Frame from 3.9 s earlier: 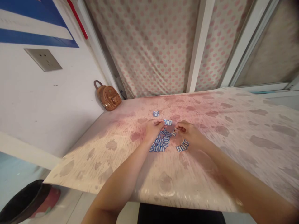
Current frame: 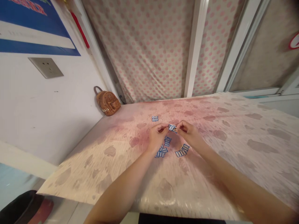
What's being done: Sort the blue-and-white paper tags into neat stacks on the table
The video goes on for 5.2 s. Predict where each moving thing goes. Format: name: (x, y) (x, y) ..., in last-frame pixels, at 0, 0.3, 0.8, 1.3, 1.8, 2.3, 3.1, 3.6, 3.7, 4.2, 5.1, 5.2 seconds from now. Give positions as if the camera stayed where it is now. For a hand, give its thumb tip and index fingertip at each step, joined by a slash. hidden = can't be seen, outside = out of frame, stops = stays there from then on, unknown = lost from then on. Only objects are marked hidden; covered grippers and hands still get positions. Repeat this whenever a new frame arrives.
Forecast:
stack of blue-and-white paper tags: (172, 128) (173, 128) (173, 128) (173, 128) (172, 127) (172, 127) (173, 128) (164, 123) (163, 123) (168, 125) (171, 125) (171, 126)
blue-and-white paper tag: hidden hidden hidden hidden hidden hidden hidden (168, 139) (168, 140) (173, 125) hidden hidden
left hand: (169, 128)/(170, 126) (170, 128)/(172, 128) (174, 128)/(174, 129) (171, 127)/(171, 127) (170, 127)/(171, 127) (170, 126)/(172, 128) (172, 128)/(172, 129) (161, 123)/(163, 124) (160, 123)/(162, 124) (165, 124)/(167, 126) (169, 126)/(170, 127) (169, 125)/(170, 127)
right hand: (176, 129)/(178, 131) (177, 128)/(179, 131) (176, 129)/(178, 131) (174, 131)/(170, 127) (176, 128)/(175, 132) (176, 127)/(176, 132) (176, 127)/(176, 132) (169, 141)/(168, 137) (168, 142)/(167, 139) (176, 126)/(175, 128) (174, 128)/(175, 124) (174, 129)/(172, 120)

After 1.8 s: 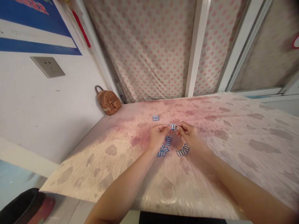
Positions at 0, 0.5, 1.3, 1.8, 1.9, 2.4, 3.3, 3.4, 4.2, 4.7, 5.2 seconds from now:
stack of blue-and-white paper tags: (173, 127) (173, 127) (174, 128) (165, 123) (164, 123) (169, 125) (172, 125) (172, 125) (166, 122) (163, 121) (163, 122)
blue-and-white paper tag: hidden hidden hidden (169, 138) (169, 139) (174, 125) hidden hidden hidden hidden hidden
left hand: (172, 126)/(173, 127) (172, 125)/(173, 128) (173, 127)/(173, 129) (162, 123)/(164, 124) (161, 122)/(163, 123) (166, 124)/(168, 126) (170, 125)/(172, 127) (170, 125)/(171, 127) (164, 122)/(165, 123) (160, 121)/(161, 122) (161, 122)/(161, 123)
right hand: (177, 127)/(176, 131) (177, 127)/(177, 131) (177, 127)/(177, 132) (170, 140)/(169, 137) (169, 142)/(168, 138) (177, 125)/(176, 128) (175, 127)/(176, 124) (175, 129)/(173, 120) (174, 130)/(172, 127) (170, 139)/(171, 139) (177, 134)/(172, 137)

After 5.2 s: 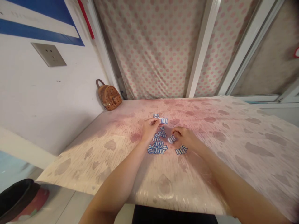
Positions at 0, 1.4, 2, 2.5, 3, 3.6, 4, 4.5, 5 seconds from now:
stack of blue-and-white paper tags: (164, 121) (173, 126) (172, 124) (172, 126) (172, 127) (173, 127) (172, 126) stops
blue-and-white paper tag: (172, 139) (177, 125) hidden hidden hidden hidden hidden hidden hidden
left hand: (161, 120)/(162, 121) (169, 125)/(170, 127) (168, 124)/(170, 126) (168, 126)/(169, 124) (171, 126)/(170, 126) (170, 125)/(170, 125) stops
right hand: (177, 133)/(172, 135) (177, 126)/(179, 127) (175, 127)/(174, 127) (177, 127)/(178, 127) (176, 127)/(178, 127) (174, 129)/(169, 125) (172, 129)/(170, 124) (176, 122)/(175, 127) (175, 124)/(176, 128)

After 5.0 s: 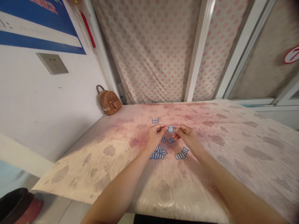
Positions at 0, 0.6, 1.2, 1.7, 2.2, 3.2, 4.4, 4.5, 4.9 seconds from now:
stack of blue-and-white paper tags: (172, 129) (168, 129) (156, 124) stops
stack of blue-and-white paper tags: hidden hidden (162, 132) (162, 132) (162, 132) (163, 131) (170, 129) stops
blue-and-white paper tag: (171, 141) (171, 141) (171, 141) (171, 141) (171, 141) (172, 140) (172, 128) hidden hidden
left hand: (168, 127)/(170, 128) (163, 127)/(163, 129) (153, 125)/(152, 126) (153, 126)/(151, 127) unknown
right hand: (174, 128)/(175, 132) (173, 128)/(174, 132) (176, 129)/(175, 129) (175, 130)/(174, 132) (177, 129)/(175, 130) (176, 139)/(176, 139) (174, 130)/(176, 133) (174, 130)/(175, 130) (172, 132)/(170, 126)

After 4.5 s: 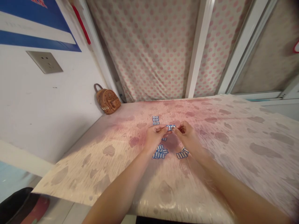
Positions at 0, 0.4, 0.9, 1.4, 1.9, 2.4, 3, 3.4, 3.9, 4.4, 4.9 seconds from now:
stack of blue-and-white paper tags: (171, 128) (170, 127) (159, 122) (157, 121) (158, 122) (159, 123) (165, 127) (169, 128) (172, 128) (170, 128) (164, 125)
blue-and-white paper tag: hidden hidden hidden hidden (168, 140) (172, 130) (177, 126) (174, 128) hidden hidden hidden
left hand: (169, 127)/(169, 128) (169, 127)/(169, 127) (158, 121)/(159, 121) (156, 121)/(157, 121) (156, 122)/(157, 122) (158, 123)/(158, 123) (162, 127)/(163, 127) (167, 127)/(168, 127) (169, 128)/(170, 129) (167, 127)/(168, 127) (161, 124)/(162, 123)
right hand: (174, 128)/(176, 128) (173, 131)/(170, 125) (168, 135)/(164, 132) (165, 141)/(165, 139) (168, 142)/(168, 141) (172, 133)/(170, 132) (173, 126)/(172, 129) (169, 129)/(170, 137) (170, 129)/(170, 138) (171, 131)/(171, 124) (170, 132)/(170, 131)

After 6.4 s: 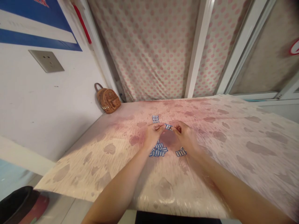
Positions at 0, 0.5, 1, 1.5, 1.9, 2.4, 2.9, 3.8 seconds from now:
stack of blue-and-white paper tags: (168, 127) (169, 128) (169, 127) (168, 126) (159, 122) (160, 123) (159, 123) (144, 115)
left hand: (166, 126)/(166, 125) (169, 127)/(169, 126) (166, 126)/(167, 125) (164, 124)/(166, 125) (157, 119)/(157, 120) (157, 120)/(158, 120) (157, 120)/(158, 121) (142, 113)/(142, 115)
right hand: (173, 127)/(175, 131) (173, 127)/(174, 131) (169, 130)/(167, 124) (169, 130)/(168, 127) (163, 151)/(164, 148) (160, 154)/(160, 152) (162, 154)/(161, 153) (161, 157)/(161, 154)

